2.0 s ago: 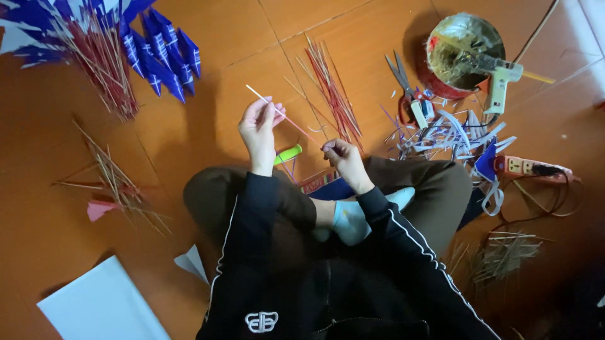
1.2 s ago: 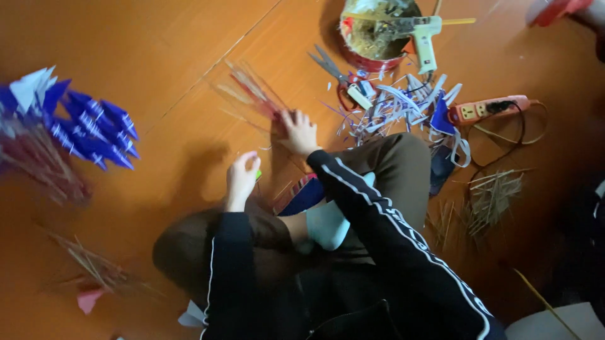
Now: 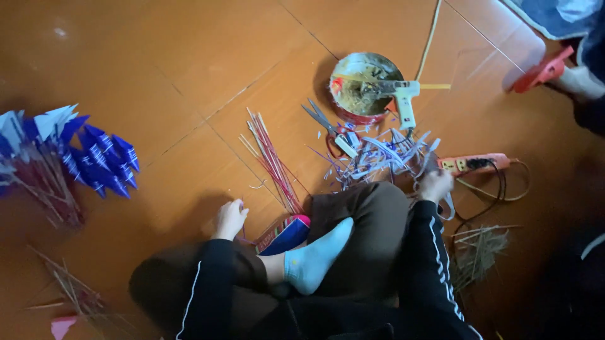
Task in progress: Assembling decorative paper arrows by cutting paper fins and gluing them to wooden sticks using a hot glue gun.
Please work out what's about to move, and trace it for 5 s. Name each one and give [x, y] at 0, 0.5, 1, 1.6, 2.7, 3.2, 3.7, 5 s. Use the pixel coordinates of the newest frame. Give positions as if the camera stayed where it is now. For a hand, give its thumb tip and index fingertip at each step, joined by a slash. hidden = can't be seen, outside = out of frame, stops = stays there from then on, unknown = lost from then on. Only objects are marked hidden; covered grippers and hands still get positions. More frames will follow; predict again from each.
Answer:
hot glue gun: [401, 94] [401, 94] [401, 94] [401, 94] [401, 94] [401, 94] [401, 94] [281, 211]
stack of blue paper triangles: [430, 165] [300, 139] [313, 156] stops
white and blue paper fin: hidden hidden hidden hidden [268, 179] [266, 177] [259, 190] [222, 177]
left hand: [248, 211]/[242, 207] [267, 197]/[266, 187] [267, 200]/[267, 193] [266, 204]/[266, 198] [264, 189]/[265, 184] [262, 188]/[261, 185] [255, 192]/[252, 190] [222, 179]/[221, 184]
right hand: [431, 167]/[431, 169] [317, 154]/[317, 154] [327, 164]/[329, 164] [322, 158]/[327, 157] [288, 179]/[293, 181] [275, 179]/[280, 180] [346, 134]/[343, 132] [283, 228]/[287, 216]

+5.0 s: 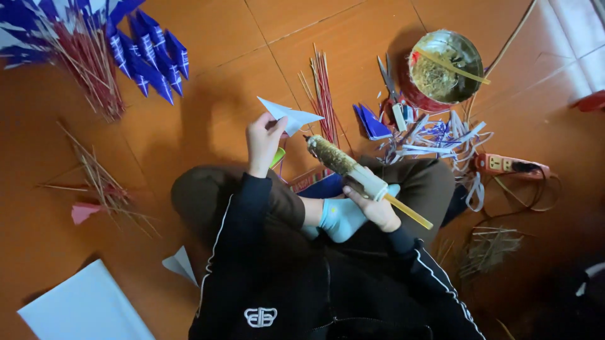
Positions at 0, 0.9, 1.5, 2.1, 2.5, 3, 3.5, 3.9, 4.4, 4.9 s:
hot glue gun: [352, 170] [353, 158] [471, 95] [473, 88] stops
white and blue paper fin: [289, 116] [297, 116] [287, 122] [282, 138] [276, 128] [282, 124] [283, 124] [282, 124] [284, 126] [294, 92]
thin red wooden stick: hidden hidden hidden hidden [331, 79] [330, 143] [335, 141] [334, 141] [335, 141] [337, 136]
left hand: [289, 118]/[285, 124] [292, 121]/[291, 128] [282, 126]/[279, 126] [276, 140]/[272, 143] [268, 133]/[264, 137] [275, 127]/[270, 131] [280, 126]/[275, 131] [281, 125]/[278, 130] [282, 127]/[280, 130] [284, 125]/[291, 106]
right hand: [342, 187]/[345, 177] [344, 183]/[350, 177] [462, 90]/[455, 108] [329, 118]/[335, 114] [341, 112]/[338, 102] [333, 140]/[330, 143] [332, 140]/[332, 141] [334, 142]/[332, 142] [335, 140]/[334, 142] [337, 134]/[327, 131]

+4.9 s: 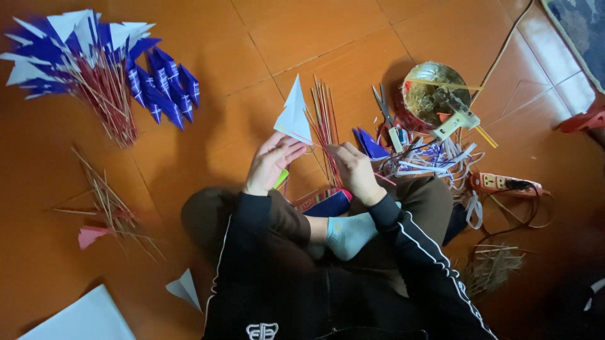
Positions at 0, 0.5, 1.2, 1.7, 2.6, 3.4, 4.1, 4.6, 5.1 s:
white and blue paper fin: [294, 116] [288, 121] [283, 122] [295, 122] [255, 89] stops
white and blue paper fin: hidden hidden hidden hidden hidden hidden hidden [313, 162] [300, 157]
thin red wooden stick: [335, 155] [331, 159] [321, 161] [325, 160] [269, 128] stops
left hand: [285, 145]/[291, 128] [279, 134]/[282, 122] [273, 129]/[277, 128] [291, 135]/[288, 132] [256, 133]/[246, 122] [273, 132]/[272, 127] [318, 165]/[326, 147] [317, 162]/[314, 158] [299, 154]/[301, 149]
right hand: [334, 153]/[325, 150] [330, 155]/[317, 151] [318, 162]/[309, 159] [289, 142]/[298, 150] [319, 161]/[320, 156] [368, 145]/[368, 145] [325, 157]/[327, 159] [383, 139]/[383, 122] [432, 114]/[436, 123]

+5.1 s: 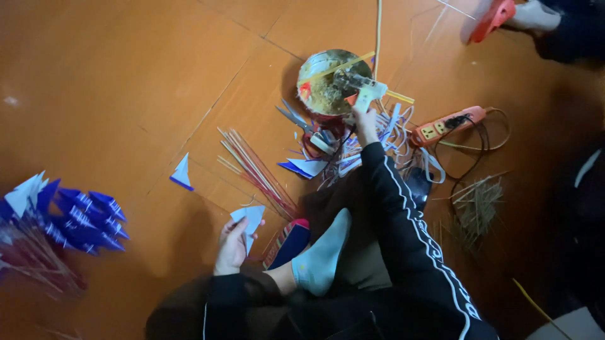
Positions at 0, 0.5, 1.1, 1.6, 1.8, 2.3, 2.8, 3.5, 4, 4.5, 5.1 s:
hot glue gun: [367, 90] [368, 100] [279, 221] [265, 237] [263, 236] [269, 228] [303, 182] [357, 128] stops
white and blue paper fin: [249, 221] [243, 214] [218, 222] [229, 217] [229, 218] [219, 224] [216, 227] [212, 227] [204, 233] [210, 234] [214, 240]
left hand: [246, 219]/[247, 212] [241, 212]/[243, 208] [220, 219]/[223, 212] [230, 221]/[231, 212] [231, 225]/[235, 216] [223, 224]/[229, 217] [216, 227]/[222, 219] [212, 224]/[218, 220] [205, 229]/[211, 225] [211, 225]/[220, 220] [216, 224]/[227, 223]
right hand: [353, 104]/[363, 106] [349, 132]/[366, 123] [286, 237]/[286, 221] [271, 253]/[279, 221] [272, 251]/[276, 227] [276, 245]/[277, 227] [305, 190]/[310, 184] [334, 131]/[332, 127] [260, 183]/[262, 181] [264, 202]/[261, 202] [257, 205]/[260, 207]

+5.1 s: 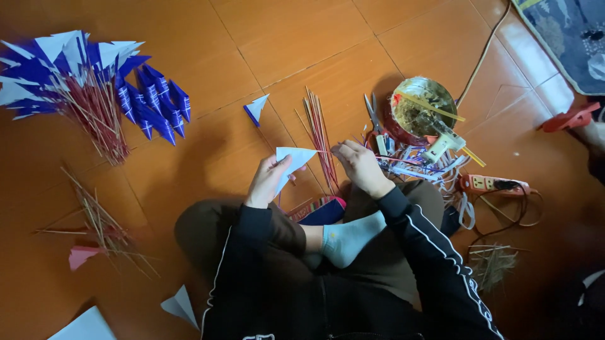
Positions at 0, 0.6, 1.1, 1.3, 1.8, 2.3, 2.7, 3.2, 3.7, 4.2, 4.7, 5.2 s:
hot glue gun: [444, 139] [444, 139] [444, 139] [444, 139] [444, 139] [444, 139] [444, 139] [444, 139] [444, 139] [444, 139] [447, 136] [391, 165]
white and blue paper fin: [293, 161] [297, 161] [303, 169] [306, 179] [310, 184] [308, 193] [270, 172] [227, 118] stops
white and blue paper fin: hidden hidden hidden hidden hidden hidden hidden hidden hidden [308, 168] [305, 170] [286, 151]
thin red wooden stick: [336, 152] [339, 155] [351, 165] [352, 163] [357, 161] [358, 171] [322, 158] [261, 141] stops
left hand: [295, 150]/[300, 156] [300, 150]/[304, 156] [310, 161]/[312, 168] [301, 153]/[312, 161] [311, 168]/[312, 168] [312, 177]/[312, 176] [262, 155]/[268, 150] [258, 152]/[258, 144] [285, 164]/[286, 158] [304, 165]/[306, 167] [301, 165]/[299, 165] [278, 149]/[275, 148]
right hand: [335, 153]/[337, 157] [336, 156]/[337, 158] [334, 164]/[325, 161] [341, 160]/[328, 160] [336, 160]/[331, 161] [316, 174]/[320, 175] [362, 158]/[359, 157] [335, 157]/[336, 155] [361, 157]/[364, 153] [336, 174]/[336, 165] [434, 137]/[435, 141] [373, 181]/[377, 175]

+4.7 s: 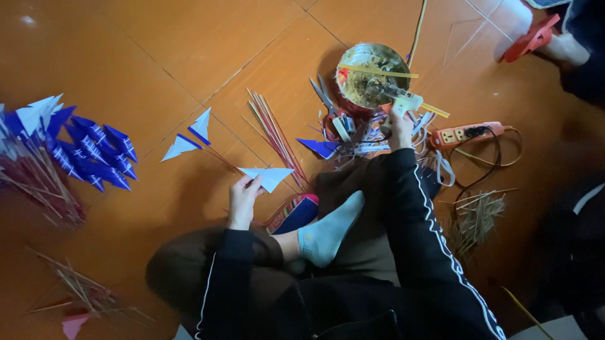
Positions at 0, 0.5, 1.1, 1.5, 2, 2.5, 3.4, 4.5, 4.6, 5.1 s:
hot glue gun: [404, 102] [343, 153] [290, 192] [290, 189] [321, 147] [387, 95] [385, 104] stops
white and blue paper fin: [268, 177] [244, 163] [241, 164] [239, 166] [242, 168] [237, 172] [229, 174] [233, 168] [233, 162] [236, 150]
left hand: [261, 173]/[261, 174] [235, 164]/[233, 162] [233, 166]/[234, 165] [232, 167]/[237, 170] [233, 169]/[234, 167] [229, 173]/[227, 173] [224, 175]/[219, 175] [221, 163]/[224, 164] [209, 158]/[225, 159] [244, 170]/[247, 164]
right hand: [392, 107]/[395, 109] [334, 172]/[337, 164] [300, 210]/[301, 195] [298, 206]/[300, 193] [324, 164]/[326, 162] [367, 109]/[382, 95] [294, 158]/[290, 159] [284, 167]/[283, 170] stops

